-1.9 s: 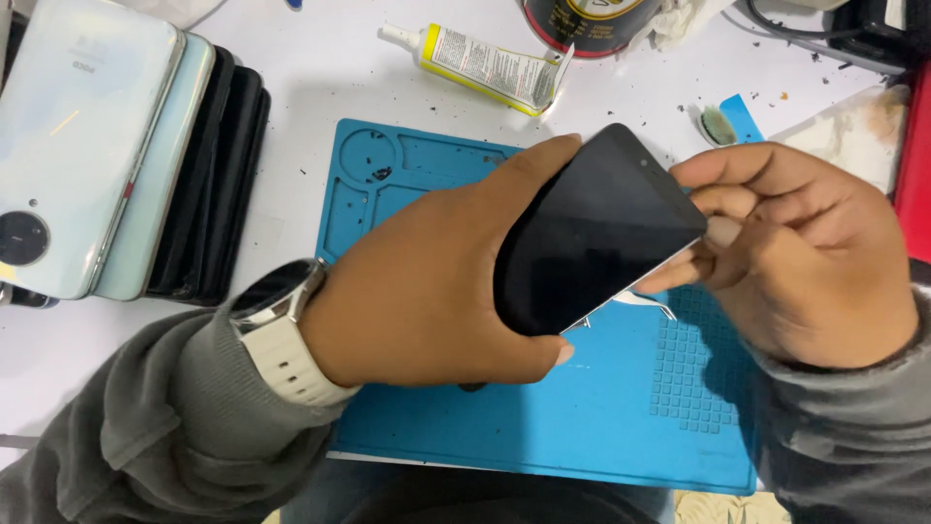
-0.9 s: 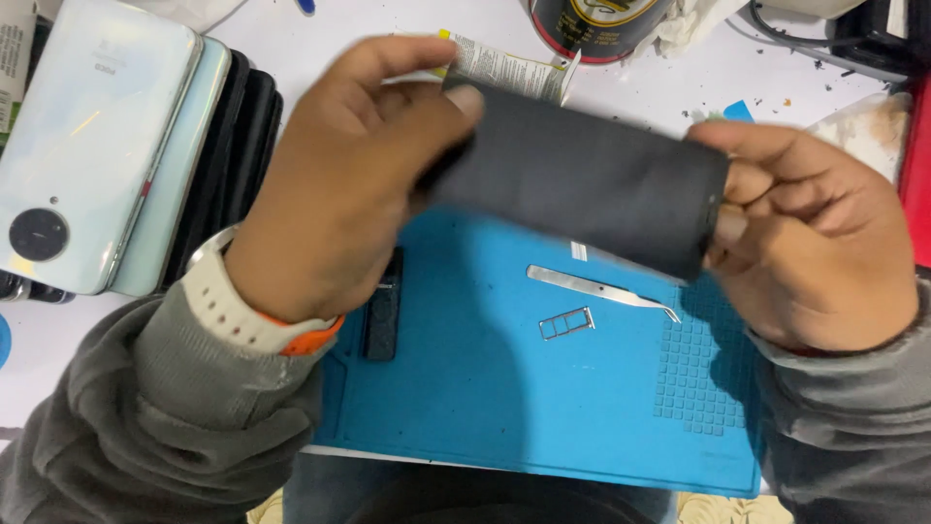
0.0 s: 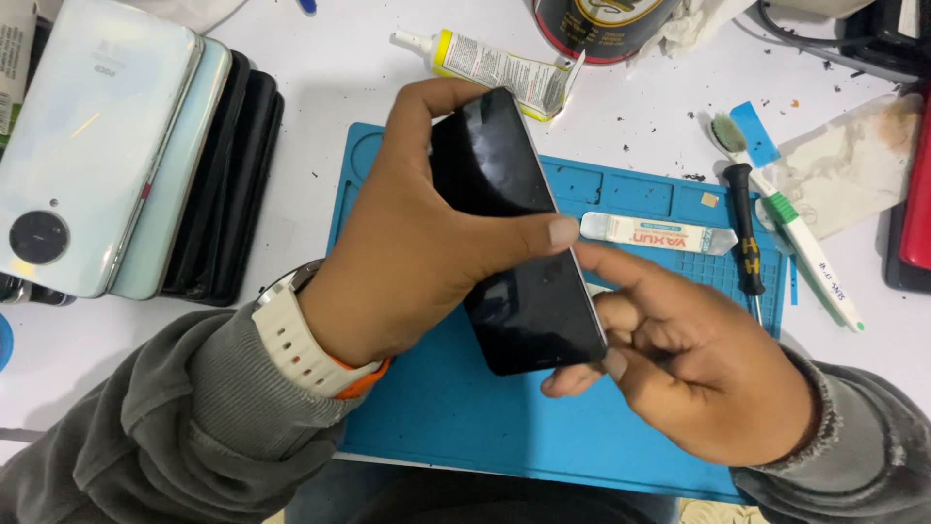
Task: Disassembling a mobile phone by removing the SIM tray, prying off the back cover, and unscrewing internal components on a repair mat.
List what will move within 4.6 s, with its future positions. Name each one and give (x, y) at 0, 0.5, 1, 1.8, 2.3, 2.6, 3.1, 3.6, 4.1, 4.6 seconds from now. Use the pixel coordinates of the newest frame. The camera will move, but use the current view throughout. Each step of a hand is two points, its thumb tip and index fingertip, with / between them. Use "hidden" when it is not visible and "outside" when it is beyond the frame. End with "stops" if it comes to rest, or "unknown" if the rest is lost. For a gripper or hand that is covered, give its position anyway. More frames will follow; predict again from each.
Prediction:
black smartphone body: (519, 233) (533, 235) (591, 211) (607, 242) (527, 188) (535, 195) (527, 192) (553, 207) (606, 250) (607, 254)
left hand: (568, 228)/(494, 105) (594, 280)/(512, 67) (591, 334)/(531, 104) (578, 350)/(564, 129) (571, 263)/(466, 85) (593, 280)/(454, 93) (585, 276)/(445, 95) (597, 295)/(498, 89) (589, 367)/(572, 152) (583, 374)/(571, 159)
right hand: (610, 343)/(566, 240) (602, 351)/(558, 285) (615, 313)/(591, 244) (608, 302)/(599, 254) (582, 362)/(599, 221) (587, 351)/(589, 237) (599, 342)/(592, 230) (597, 346)/(598, 225) (670, 258)/(668, 185) (690, 257)/(652, 202)

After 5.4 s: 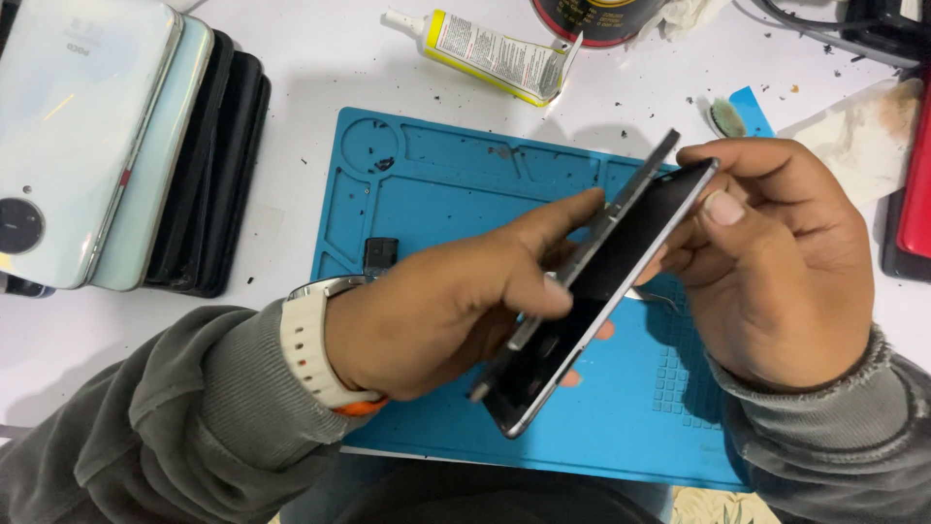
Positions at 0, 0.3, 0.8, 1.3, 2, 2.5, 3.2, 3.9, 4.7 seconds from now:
black smartphone body: (575, 266) (546, 258) (528, 234) (521, 211) (539, 240) (529, 233) (431, 115) (417, 111) (424, 115)
gray phone back cover: (608, 298) (615, 297) (630, 303) (620, 281) (604, 303) (595, 297) (648, 227) (490, 327) (490, 327)
left hand: (558, 288)/(635, 215) (580, 268)/(621, 256) (538, 237)/(583, 226) (526, 228)/(549, 214) (545, 270)/(597, 234) (531, 260)/(562, 241) (408, 113)/(477, 52) (389, 105)/(457, 45) (397, 111)/(457, 44)
right hand: (713, 196)/(691, 159) (719, 186)/(689, 160) (684, 184)/(701, 172) (715, 164)/(704, 147) (582, 319)/(556, 330) (632, 274)/(606, 236) (757, 156)/(723, 136) (621, 365)/(574, 336) (576, 325)/(555, 300)

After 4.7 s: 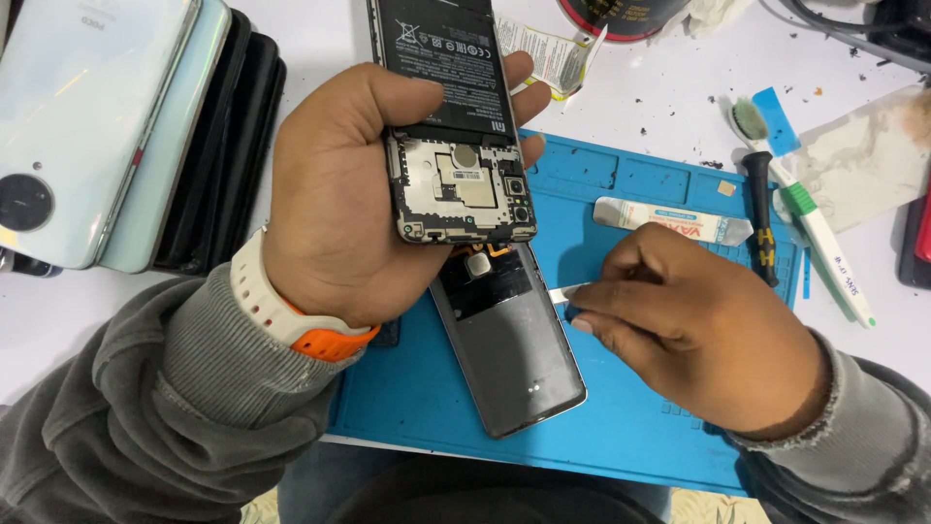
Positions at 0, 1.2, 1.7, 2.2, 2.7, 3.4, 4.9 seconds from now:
black smartphone body: (452, 105) (449, 107) (449, 98) (460, 104) (461, 105) (459, 108) (531, 228)
gray phone back cover: (506, 323) (506, 323) (517, 318) (578, 319) (579, 327) stops
curved metal tweezers: (567, 294) (574, 258) (568, 329) (619, 309) hidden hidden hidden
flat metal Yaxun pry tool: (673, 221) (673, 221) (673, 221) (673, 221) (667, 218) (644, 175) (680, 171)
black and yellow screwdriver: (762, 230) (762, 230) (762, 230) (762, 230) (762, 230) (720, 208) (830, 210)
left hand: (428, 99)/(487, 33) (425, 97)/(489, 39) (425, 72)/(482, 36) (429, 57)/(507, 49) (429, 56)/(510, 53) (427, 59)/(512, 61) (552, 176)/(575, 203)
right hand: (592, 325)/(573, 299) (614, 271)/(581, 240) (583, 321)/(548, 303) (632, 327)/(632, 291) (670, 247)/(672, 196) (657, 194)/(662, 169) (904, 190)/(821, 184)

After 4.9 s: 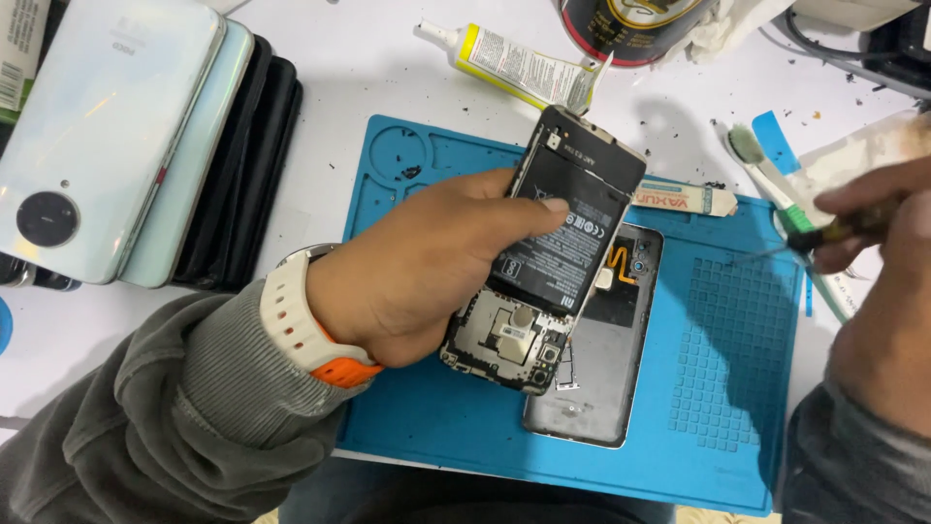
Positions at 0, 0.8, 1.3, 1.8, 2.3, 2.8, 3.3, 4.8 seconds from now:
black smartphone body: (544, 250) (627, 208) (563, 225) (588, 302) (586, 305) (582, 305) (548, 302) (548, 305)
black and yellow screwdriver: (832, 233) (793, 201) (684, 299) (838, 287) (807, 325) (808, 330) (759, 318) (774, 322)
left hand: (566, 202)/(586, 226) (475, 64)/(569, 162) (566, 215)/(581, 112) (602, 306)/(644, 237) (603, 309)/(641, 239) (598, 308)/(640, 240) (554, 292)/(594, 272) (560, 290)/(608, 263)
right hand: (904, 215)/(822, 207) (757, 235)/(746, 142) (676, 322)/(657, 270) (897, 297)/(847, 269) (881, 337)/(795, 272) (806, 340)/(784, 281) (753, 317)/(746, 286) (761, 326)/(778, 295)

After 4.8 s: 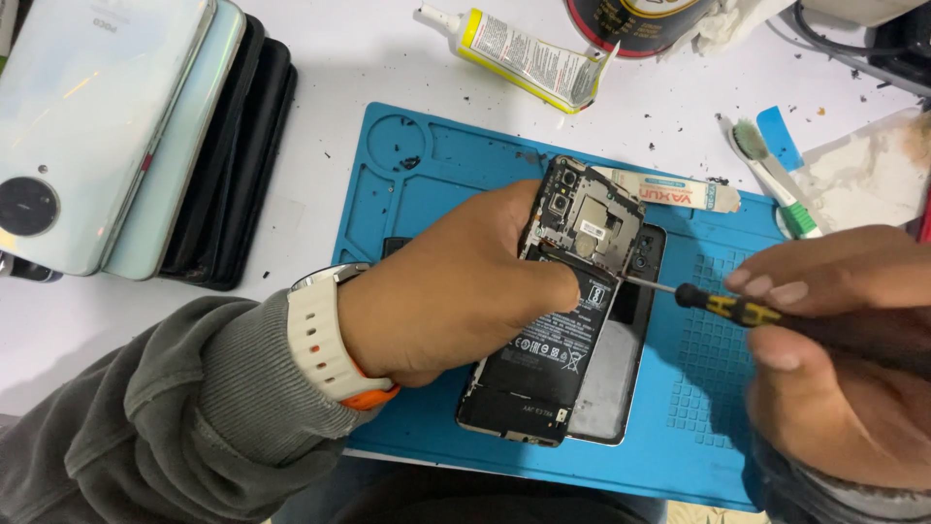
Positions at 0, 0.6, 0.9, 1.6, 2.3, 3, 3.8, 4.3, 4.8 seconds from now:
black smartphone body: (551, 301) (550, 295) (553, 294) (551, 292) (552, 292) (550, 292) (550, 290) (545, 281) (544, 278)
black and yellow screwdriver: (786, 322) (784, 320) (787, 319) (789, 302) (790, 299) (788, 306) (783, 311) (803, 272) (785, 267)
left hand: (565, 286)/(613, 258) (568, 280)/(598, 259) (570, 280)/(596, 258) (566, 279)/(598, 252) (567, 280)/(594, 256) (565, 280)/(595, 256) (564, 281)/(603, 248) (550, 269)/(600, 238) (555, 270)/(587, 244)
right hand: (769, 325)/(785, 293) (767, 325)/(787, 284) (781, 324)/(796, 294) (797, 310)/(785, 276) (843, 302)/(815, 287) (816, 306)/(796, 290) (765, 310)/(791, 277) (801, 264)/(813, 242) (786, 247)/(805, 236)

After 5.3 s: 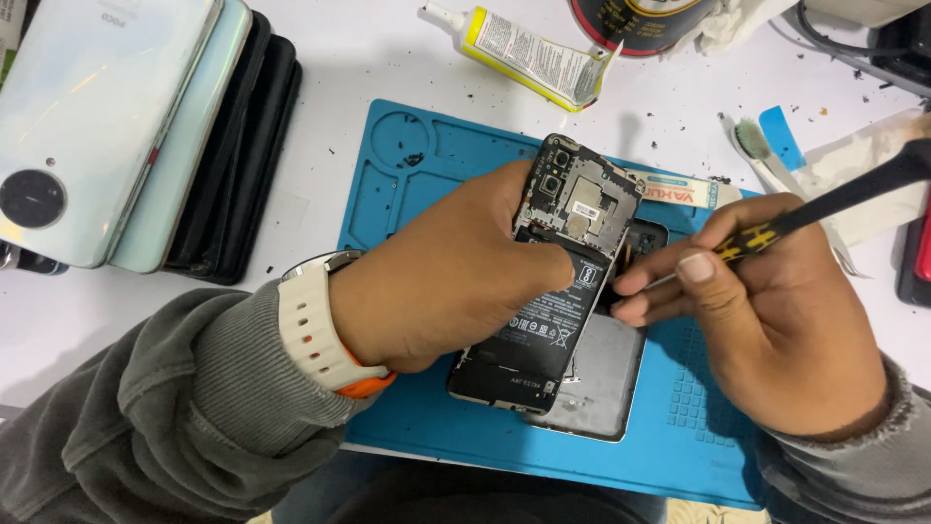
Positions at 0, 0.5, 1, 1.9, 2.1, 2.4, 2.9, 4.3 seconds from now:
black smartphone body: (545, 274) (549, 287) (549, 291) (531, 303) (527, 309) (524, 313) (526, 311) (525, 304)
black and yellow screwdriver: (783, 226) (837, 238) (817, 260) (788, 301) (789, 316) (792, 319) (792, 297) (811, 289)
left hand: (558, 264)/(594, 239) (560, 277)/(587, 257) (575, 274)/(632, 231) (562, 279)/(591, 254) (564, 282)/(586, 256) (561, 283)/(570, 266) (584, 263)/(583, 266) (577, 258)/(583, 263)
right hand: (699, 257)/(711, 250) (781, 227)/(817, 192) (751, 252)/(764, 235) (758, 295)/(745, 270) (761, 325)/(761, 269) (769, 328)/(774, 265) (797, 309)/(800, 281) (835, 297)/(837, 265)

